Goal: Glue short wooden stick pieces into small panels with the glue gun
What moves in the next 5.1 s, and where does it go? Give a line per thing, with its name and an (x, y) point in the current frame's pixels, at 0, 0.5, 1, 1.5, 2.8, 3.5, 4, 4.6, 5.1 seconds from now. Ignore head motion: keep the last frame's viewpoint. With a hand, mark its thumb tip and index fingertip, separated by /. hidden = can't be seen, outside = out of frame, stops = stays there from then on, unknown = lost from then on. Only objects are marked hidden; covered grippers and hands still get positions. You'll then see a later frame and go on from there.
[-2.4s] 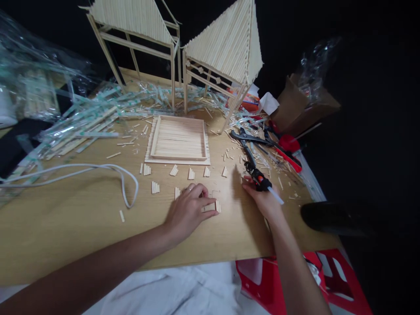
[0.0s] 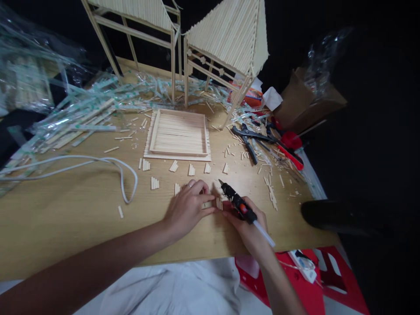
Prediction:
black hot glue gun: (238, 202) (264, 194) (261, 181) (263, 186) stops
right hand: (225, 212)/(229, 205) (254, 197)/(253, 193) (255, 183)/(256, 183) (233, 223)/(236, 217) (282, 163)/(277, 156) unknown

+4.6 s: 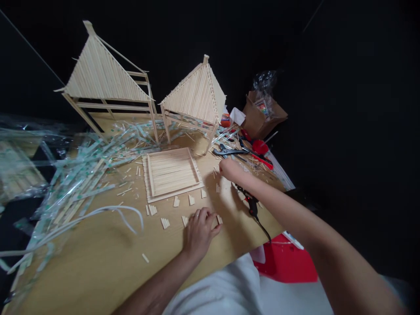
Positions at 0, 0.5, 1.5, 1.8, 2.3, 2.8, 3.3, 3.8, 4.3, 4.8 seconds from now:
right hand: (218, 172)/(220, 168) (226, 220)/(224, 223) (227, 221)/(220, 220) (227, 221)/(220, 221) (226, 221)/(221, 222) (225, 221)/(220, 222) (228, 225)/(220, 224) (229, 226)/(219, 224) (228, 227)/(218, 224) (226, 228)/(218, 223)

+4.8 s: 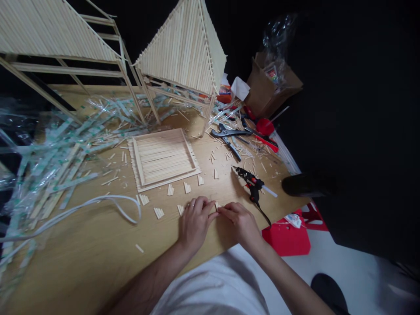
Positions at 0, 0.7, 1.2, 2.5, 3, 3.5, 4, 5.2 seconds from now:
small wooden stick panel: (217, 207) (217, 205) (216, 206) (216, 206) (216, 206) (216, 208) (216, 208) (174, 187)
left hand: (216, 214)/(215, 203) (211, 219)/(215, 201) (209, 220)/(215, 203) (210, 221)/(215, 205) (212, 217)/(215, 204) (214, 214)/(214, 203) (215, 214)/(213, 203) (170, 184)/(184, 192)

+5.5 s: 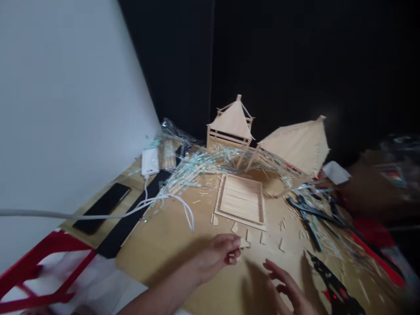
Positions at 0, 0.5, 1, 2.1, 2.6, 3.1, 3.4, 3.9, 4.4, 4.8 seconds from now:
small wooden stick panel: (243, 244) (233, 257) (232, 244) (211, 230) (206, 224) (215, 223) (218, 222) (220, 201) (224, 203) (222, 204)
small wooden stick panel: (235, 227) (235, 227) (235, 227) (235, 227) (235, 227) (234, 226) (235, 228) (233, 208) (228, 205) (225, 206)
left hand: (243, 243)/(244, 250) (229, 252)/(234, 261) unknown
right hand: (270, 282)/(268, 265) (235, 263)/(233, 254) (237, 250)/(232, 238) (253, 254)/(248, 247) (242, 241)/(240, 240) (235, 230)/(235, 226) (237, 227)/(237, 229) (236, 209)/(232, 207) (231, 205)/(226, 203) (228, 204)/(225, 202)

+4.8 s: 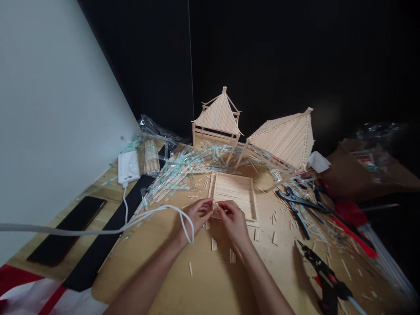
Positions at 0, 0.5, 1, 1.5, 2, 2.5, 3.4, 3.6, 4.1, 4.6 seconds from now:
small wooden stick panel: (217, 207) (218, 207) (217, 210) (218, 226) hidden hidden hidden hidden (220, 228) (220, 228)
left hand: (212, 211)/(213, 199) (213, 211)/(213, 200) (213, 210)/(211, 202) (210, 207)/(206, 204) (207, 214)/(209, 210) (209, 210)/(209, 203) (214, 209)/(217, 206) stops
right hand: (220, 206)/(216, 204) (221, 207)/(217, 205) (221, 209)/(217, 205) (222, 225)/(218, 218) (214, 216)/(214, 211) (214, 212)/(212, 209) (214, 212)/(213, 212) (219, 214)/(216, 211) (222, 214)/(217, 212) (304, 306)/(299, 300)

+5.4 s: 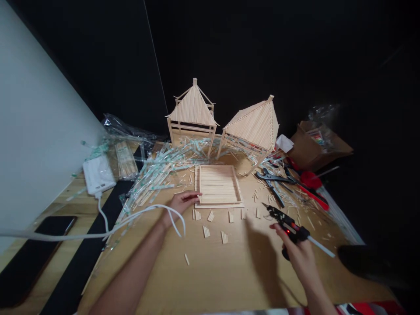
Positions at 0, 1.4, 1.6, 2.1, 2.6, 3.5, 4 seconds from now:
black hot glue gun: (287, 226) (215, 205) stops
right hand: (276, 227)/(273, 227) (210, 210)/(208, 204) (210, 210)/(208, 206) (210, 207)/(208, 204) (209, 209)/(207, 206) (210, 206)/(208, 202) (210, 211)/(207, 206)

